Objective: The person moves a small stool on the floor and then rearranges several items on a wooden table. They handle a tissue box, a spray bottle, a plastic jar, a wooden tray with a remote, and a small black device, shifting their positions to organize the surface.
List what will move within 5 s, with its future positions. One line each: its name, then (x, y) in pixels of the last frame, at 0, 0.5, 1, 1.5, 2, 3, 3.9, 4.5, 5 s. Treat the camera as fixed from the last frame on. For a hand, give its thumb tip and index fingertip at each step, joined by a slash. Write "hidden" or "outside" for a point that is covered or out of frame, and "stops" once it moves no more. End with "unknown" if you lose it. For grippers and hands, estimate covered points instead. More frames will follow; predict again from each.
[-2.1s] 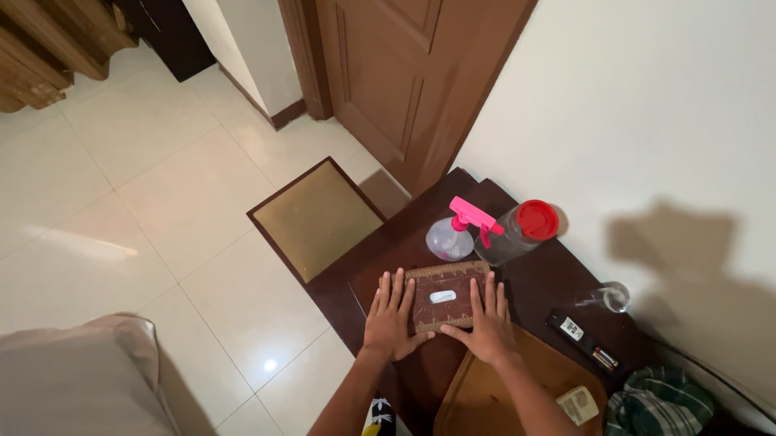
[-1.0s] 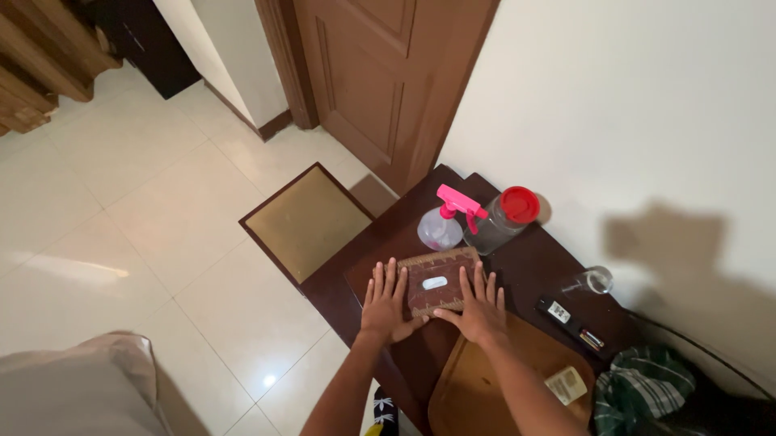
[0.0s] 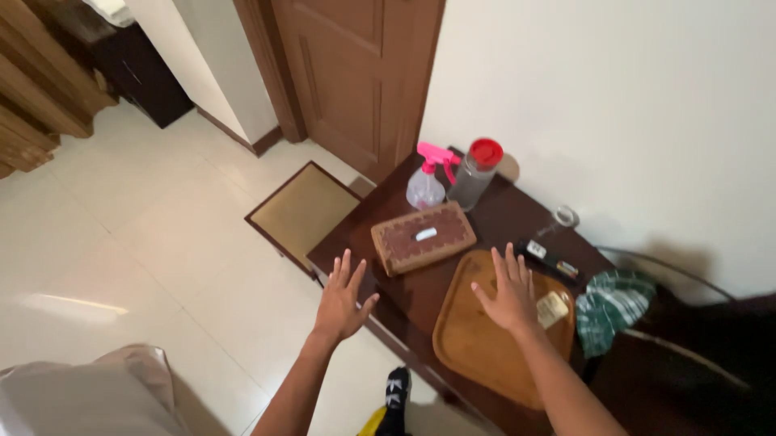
clear jar with red lid: (474, 174) (474, 174) (474, 174) (474, 174) (474, 174) (503, 173) (548, 200) (582, 270) (611, 324)
left hand: (376, 297)/(362, 260) (371, 306)/(364, 266) (337, 259)/(338, 222) (368, 224)/(372, 190) (432, 186)/(437, 153) (503, 180)/(499, 144) (545, 212)/(554, 175) (573, 283)/(592, 243) (601, 338)/(630, 300)
right hand: (475, 284)/(495, 247) (481, 314)/(507, 277) (461, 287)/(493, 258) (449, 243)/(479, 217) (473, 204)/(509, 178) (495, 183)/(526, 153) (536, 210)/(575, 182) (567, 280)/(615, 263) (585, 339)/(648, 327)

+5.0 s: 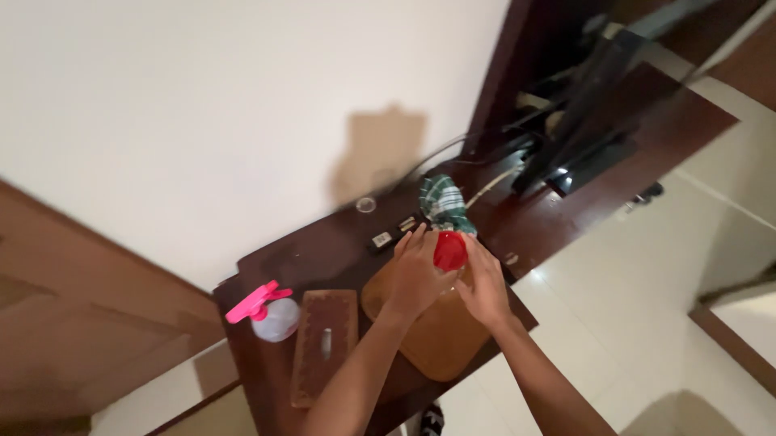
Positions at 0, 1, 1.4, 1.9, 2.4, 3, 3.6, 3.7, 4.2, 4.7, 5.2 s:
clear jar with red lid: (450, 253) (536, 223) (539, 223) (537, 227) (561, 225) stops
wooden tray with white remote: (434, 323) (434, 323) (434, 323) (434, 323) (434, 323) (434, 323) (434, 323) (434, 323) (434, 323) (434, 323) (428, 309)
left hand: (458, 269)/(438, 230) (546, 227)/(536, 189) (548, 228)/(543, 192) (541, 234)/(532, 201) (538, 245)/(530, 216) (548, 240)/(542, 206) (453, 275)/(448, 242) (441, 283)/(436, 251) (406, 349)/(400, 313) (413, 365)/(398, 327) (413, 349)/(381, 324)
right hand: (454, 278)/(463, 233) (539, 230)/(560, 194) (539, 231)/(562, 197) (539, 235)/(570, 201) (553, 229)/(559, 207) (560, 226)/(571, 201) (499, 259)/(508, 230) (490, 269)/(498, 240) (474, 335)/(481, 300) (467, 335)/(475, 304) (463, 303)/(470, 274)

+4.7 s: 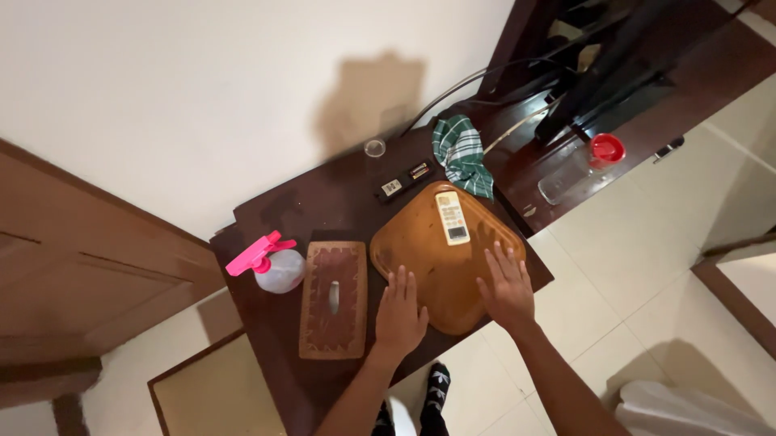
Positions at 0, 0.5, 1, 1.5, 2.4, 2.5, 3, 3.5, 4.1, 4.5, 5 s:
wooden tray with white remote: (446, 257) (438, 255) (445, 256) (453, 262) (456, 260) (457, 262) (460, 268) (462, 310) (368, 431) outside outside
left hand: (424, 309)/(409, 273) (423, 294)/(391, 271) (417, 281)/(391, 254) (412, 273)/(392, 247) (410, 264)/(397, 242) (409, 263)/(398, 242) (411, 267)/(402, 245) (404, 306)/(396, 281) (295, 433)/(281, 402) outside outside
right hand: (479, 281)/(489, 250) (474, 250)/(482, 220) (481, 263)/(492, 236) (486, 286)/(507, 261) (519, 278)/(525, 256) (520, 279)/(526, 258) (525, 288)/(531, 267) (538, 341)/(545, 318) outside outside outside

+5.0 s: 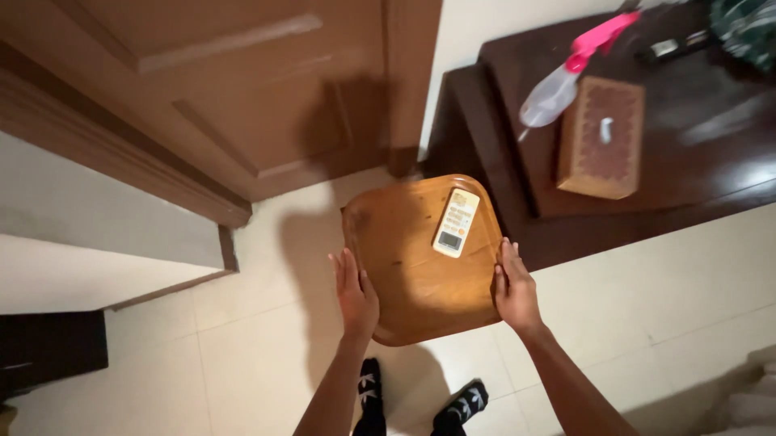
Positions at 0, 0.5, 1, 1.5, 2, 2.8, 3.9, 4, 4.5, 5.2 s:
wooden tray with white remote: (424, 258) (391, 264) (391, 267) (387, 238) stops
spray bottle with pink trigger: (561, 85) (561, 85) (561, 85) (561, 85) (561, 85) (561, 85) (561, 85) (561, 85) (561, 85) (549, 53)
left hand: (363, 273)/(347, 249) (338, 273)/(326, 253) (349, 282)/(328, 259) (375, 284)/(366, 255) (395, 270)/(386, 236) (548, 228)/(544, 165) (632, 150)/(622, 90) (633, 123)/(620, 63) (615, 34)/outside outside
right hand: (499, 268)/(504, 241) (442, 268)/(445, 247) (438, 273)/(442, 253) (412, 275)/(420, 250) (440, 275)/(448, 243) (755, 270)/outside outside outside (684, 18)/outside outside

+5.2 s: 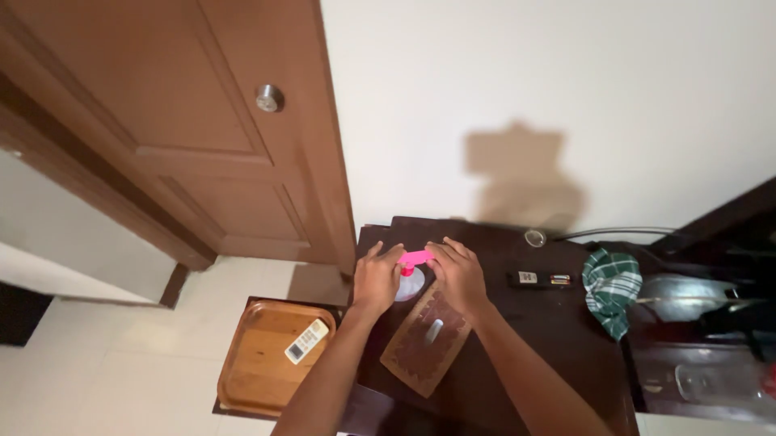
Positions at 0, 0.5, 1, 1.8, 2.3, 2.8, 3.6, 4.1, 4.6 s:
brown tissue box: (432, 335) (432, 335) (432, 335) (432, 335) (435, 323) (446, 315) (460, 299) (460, 305) (429, 320)
spray bottle with pink trigger: (409, 275) (371, 261) (359, 270) (365, 279) stops
left hand: (400, 265)/(403, 251) (368, 264)/(361, 252) (352, 273)/(343, 263) (359, 289)/(341, 272) (458, 377)/(419, 326) (445, 369)/(432, 318) (433, 334)/(420, 295) (434, 340)/(421, 306) (405, 363)/(387, 331)
right hand: (427, 262)/(428, 245) (387, 244)/(378, 234) (363, 249)/(352, 241) (392, 270)/(383, 242) (453, 347)/(437, 297) (462, 353)/(457, 302) (484, 330)/(493, 290) (489, 337)/(494, 297) (460, 348)/(464, 310)

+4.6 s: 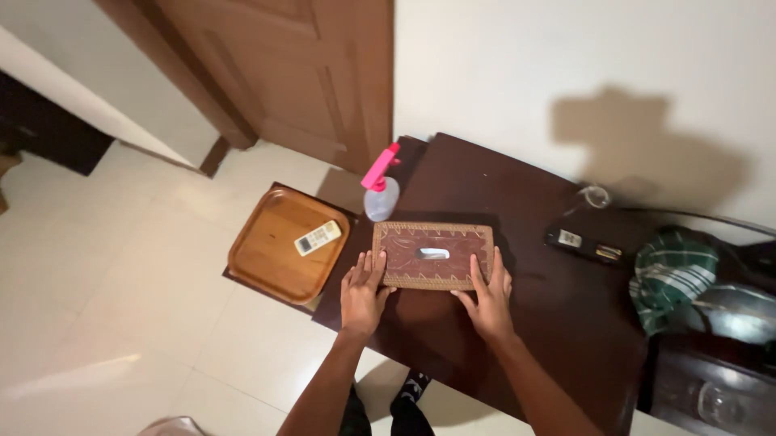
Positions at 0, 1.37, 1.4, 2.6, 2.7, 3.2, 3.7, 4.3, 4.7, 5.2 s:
brown tissue box: (433, 256) (231, 257) (232, 253) (251, 244) (249, 243) (260, 245) stops
left hand: (391, 288)/(382, 252) (216, 305)/(184, 287) (218, 302)/(187, 284) (242, 281)/(224, 273) (238, 282)/(221, 274) (200, 271)/(178, 256) (177, 286)/(155, 257) (242, 298)/(237, 254) (374, 302)/(375, 267) (503, 300)/(502, 268)
right hand: (455, 293)/(471, 255) (263, 267)/(244, 233) (265, 264)/(245, 230) (275, 242)/(255, 216) (272, 241)/(253, 216) (247, 236)/(231, 204) (270, 243)/(262, 204) (408, 289)/(420, 250) (514, 320)/(532, 287) (585, 306)/(602, 276)

